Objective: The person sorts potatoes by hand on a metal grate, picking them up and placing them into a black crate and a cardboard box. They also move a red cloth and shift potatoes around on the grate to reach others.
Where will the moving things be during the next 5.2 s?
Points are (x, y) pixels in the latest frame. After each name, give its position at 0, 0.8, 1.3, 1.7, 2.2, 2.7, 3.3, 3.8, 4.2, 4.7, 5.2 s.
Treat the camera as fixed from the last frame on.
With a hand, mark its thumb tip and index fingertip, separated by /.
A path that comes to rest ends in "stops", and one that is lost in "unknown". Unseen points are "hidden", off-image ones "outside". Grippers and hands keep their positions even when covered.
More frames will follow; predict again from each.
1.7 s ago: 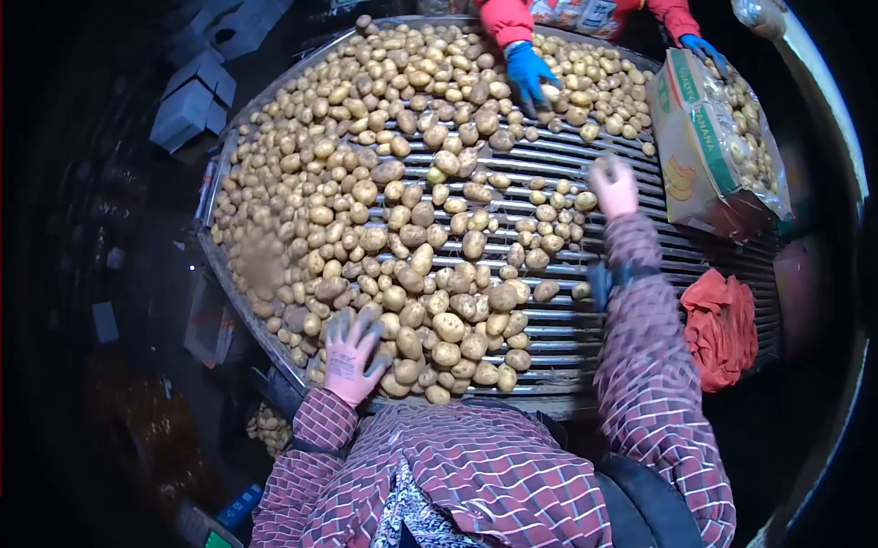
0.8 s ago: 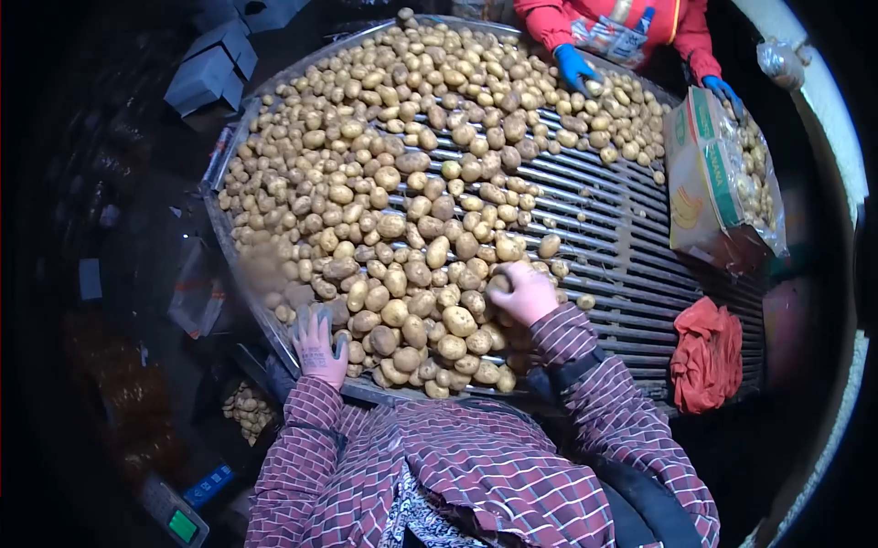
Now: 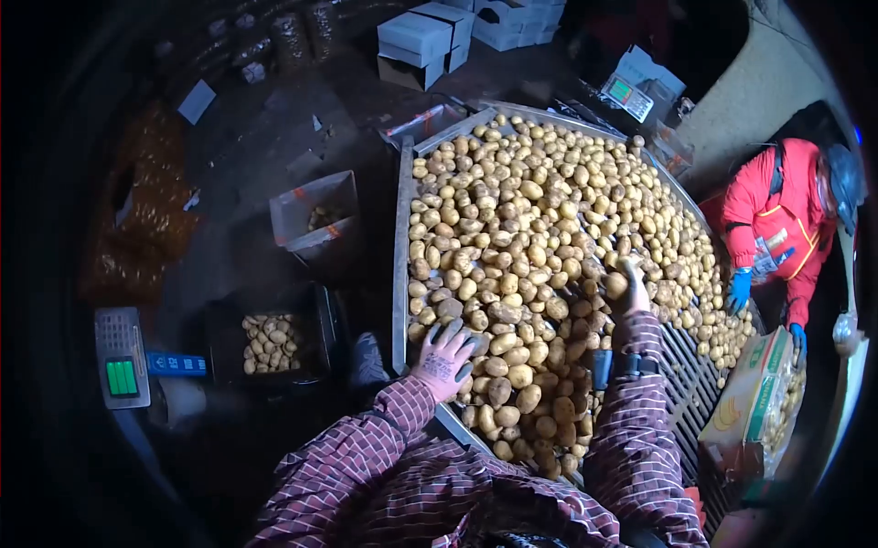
handful of brown and yellow potatoes: hidden (482, 347) (493, 353) (408, 362) (454, 321) (360, 364) (302, 392) hidden hidden hidden hidden
handful of large yellow potatoes: hidden hidden hidden (567, 328) (570, 355) (497, 357) (312, 339) hidden hidden hidden hidden
handful of three potatoes: hidden hidden hidden hidden hidden hidden hidden hidden hidden (484, 417) (465, 409)
handful of large yellow potatoes: hidden hidden hidden hidden hidden hidden hidden hidden hidden (554, 441) (574, 449)
left hand: (469, 370)/(473, 343) (473, 369)/(471, 339) (481, 370)/(481, 345) (406, 342)/(420, 343) (467, 341)/(458, 309) (340, 345)/(372, 341) (287, 388)/(297, 378) (312, 326)/(318, 315) (506, 399)/(511, 364) (487, 440)/(499, 384) (469, 427)/(480, 388)
right hand: (622, 260)/(611, 255) (535, 430)/(543, 407) (520, 360)/(529, 342) (554, 338)/(561, 331) (561, 362)/(562, 343) (492, 358)/(501, 334) (340, 319)/(322, 328) (620, 384)/(609, 376) (586, 471)/(590, 461) (534, 450)/(554, 432) (577, 458)/(574, 435)

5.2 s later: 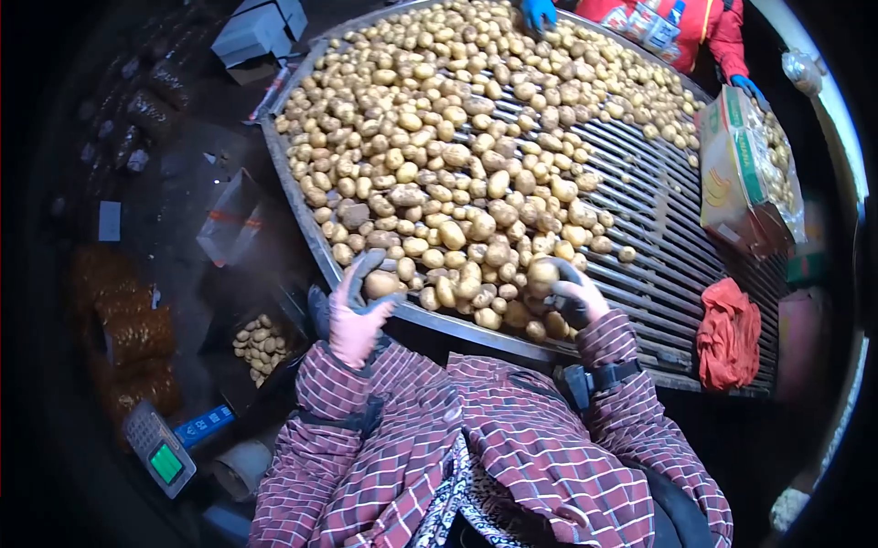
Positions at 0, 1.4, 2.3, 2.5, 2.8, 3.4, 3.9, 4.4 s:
handful of three potatoes: (381, 285) (354, 291) (262, 368) hidden hidden hidden hidden hidden
handful of large yellow potatoes: (543, 278) (527, 241) hidden hidden hidden hidden hidden hidden
handful of yellow potatoes: hidden hidden hidden hidden hidden (528, 300) (517, 284) (516, 301)
handful of yellow potatoes: hidden hidden hidden hidden hidden (552, 331) (579, 318) (548, 332)
left hand: (398, 301)/(383, 256) (318, 269)/(370, 268) (241, 375)/(252, 359) (259, 318)/(262, 314) (449, 278)/(449, 260) (531, 319)/(544, 297) (531, 289)/(535, 276) (526, 321)/(528, 310)
right hand: (549, 285)/(538, 264) (539, 227)/(512, 228) (363, 250)/(357, 255) (532, 216)/(523, 218) (595, 305)/(592, 298) (560, 334)/(562, 325) (576, 312)/(587, 295) (544, 351)/(548, 327)

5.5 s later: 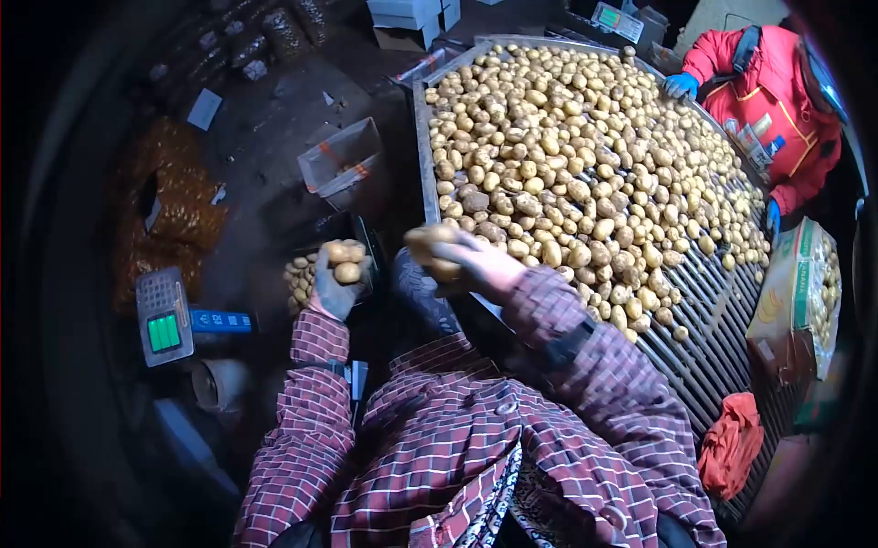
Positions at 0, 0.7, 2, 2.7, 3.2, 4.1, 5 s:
small round potato: hidden (620, 372) (683, 334) (702, 279) hidden hidden hidden
handful of yellow potatoes: hidden hidden hidden hidden (669, 283) (646, 273) (485, 193)
left hand: (328, 248)/(346, 244) (528, 258)/(533, 258) (523, 230)/(544, 236) (625, 254)/(630, 264) (630, 310)/(646, 288) (626, 257)/(629, 266) (373, 256)/(370, 246)
right hand: (449, 248)/(438, 239) (613, 374)/(627, 370) (677, 338)/(694, 332) (698, 286)/(711, 276) (671, 287)/(673, 273) (647, 287)/(654, 251) (490, 197)/(488, 186)

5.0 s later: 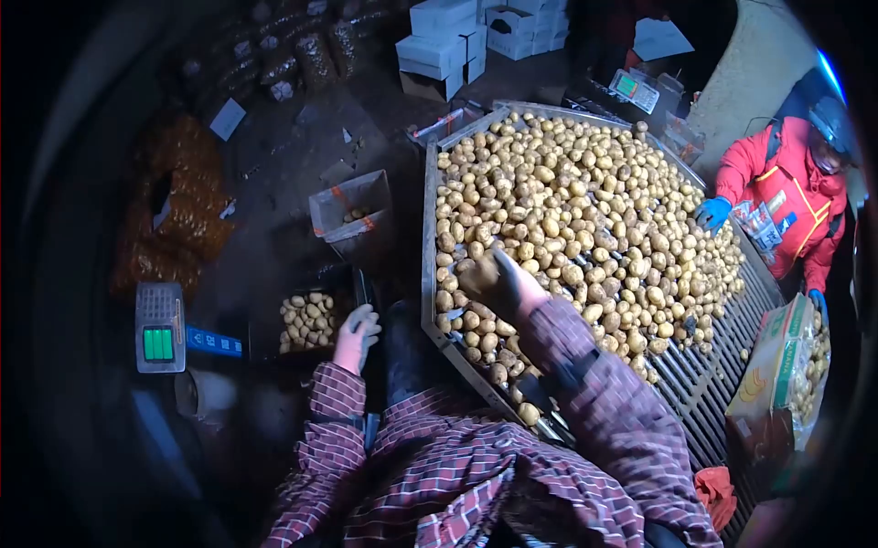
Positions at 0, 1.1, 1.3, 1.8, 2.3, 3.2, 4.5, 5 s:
handful of yellow potatoes: hidden hidden hidden (602, 373) (568, 330) (567, 346) hidden hidden
handful of brown and yellow potatoes: hidden hidden (659, 391) (635, 345) (659, 351) (633, 418) hidden hidden
left hand: (367, 319)/(367, 307) (548, 367)/(555, 353) (594, 369)/(603, 352) (598, 393)/(612, 387) (570, 320)/(574, 320) (568, 347)/(575, 339) (424, 293)/(426, 281) (564, 351)/(577, 336)
right hand: (482, 284)/(483, 271) (634, 361)/(647, 355) (656, 389)/(658, 380) (631, 348)/(634, 335) (656, 355)/(659, 337) (645, 409)/(621, 394) (649, 408)/(650, 402) (596, 390)/(601, 372)

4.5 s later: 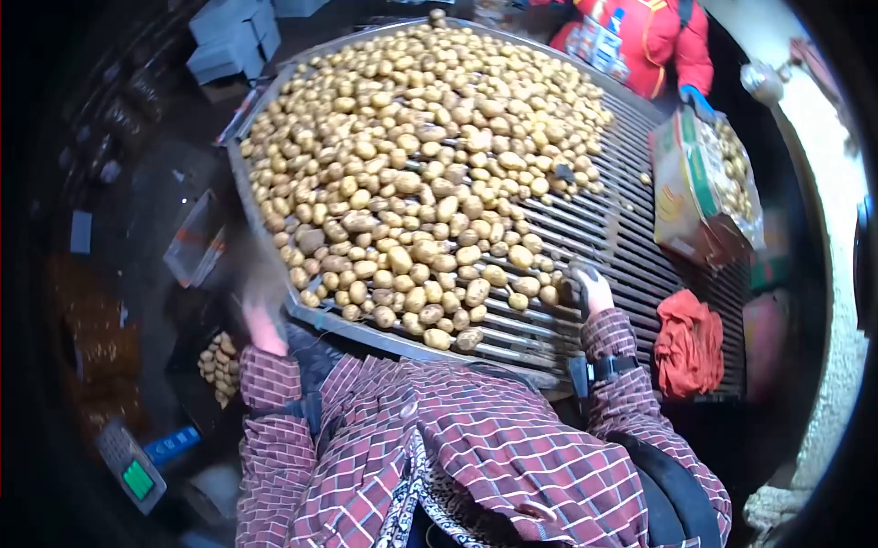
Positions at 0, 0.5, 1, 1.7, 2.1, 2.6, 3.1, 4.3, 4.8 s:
handful of yellow potatoes: hidden hidden (480, 290) (425, 293) (420, 273) (310, 286) (200, 407) hidden hidden
handful of brown and yellow potatoes: hidden hidden (598, 288) (517, 275) (512, 261) (515, 261) hidden hidden hidden
handful of yellow potatoes: hidden hidden hidden hidden hidden hidden hidden (414, 293) (412, 310)
pair of oval yellow potatoes: hidden hidden hidden hidden hidden hidden hidden (491, 311) (451, 325)
left hand: (264, 284)/(264, 271) (435, 261)/(440, 240) (481, 292)/(491, 278) (427, 308)/(431, 278) (432, 280)/(418, 258) (300, 283)/(312, 271) (187, 415)/(192, 402) (406, 291)/(397, 272) (412, 331)/(427, 299)
right hand: (564, 272)/(562, 265) (493, 282)/(488, 262) (601, 273)/(590, 265) (524, 287)/(516, 264) (513, 279)/(514, 253) (514, 228)/(489, 227) (244, 339)/(240, 316) (489, 309)/(493, 298) (447, 344)/(437, 335)

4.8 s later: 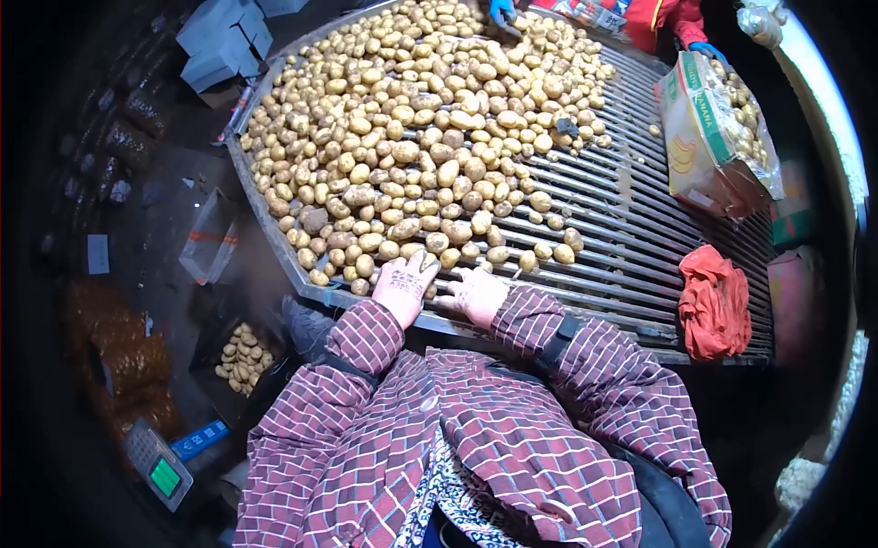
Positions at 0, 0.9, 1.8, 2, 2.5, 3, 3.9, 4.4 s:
handful of yellow potatoes: (418, 278) (326, 279) (274, 316) (237, 358) hidden hidden hidden hidden
pair of oval yellow potatoes: (460, 290) (469, 229) (447, 219) (258, 308) hidden hidden hidden hidden
handful of tan potatoes: hidden hidden hidden hidden hidden (343, 244) (281, 262) hidden
handful of tan potatoes: hidden hidden hidden hidden (498, 280) (456, 229) (375, 268) (390, 247)
left hand: (420, 299)/(433, 265) (338, 266)/(337, 261) (265, 312)/(269, 297) (227, 359)/(222, 349) (368, 252)/(357, 227) (357, 243)/(353, 225) (265, 261)/(272, 243) (273, 244)/(278, 235)
right hand: (456, 310)/(446, 301) (467, 242)/(469, 228) (447, 211)/(434, 214) (292, 299)/(292, 277) (496, 300)/(490, 271) (460, 239)/(454, 222) (372, 282)/(355, 258) (389, 247)/(380, 230)

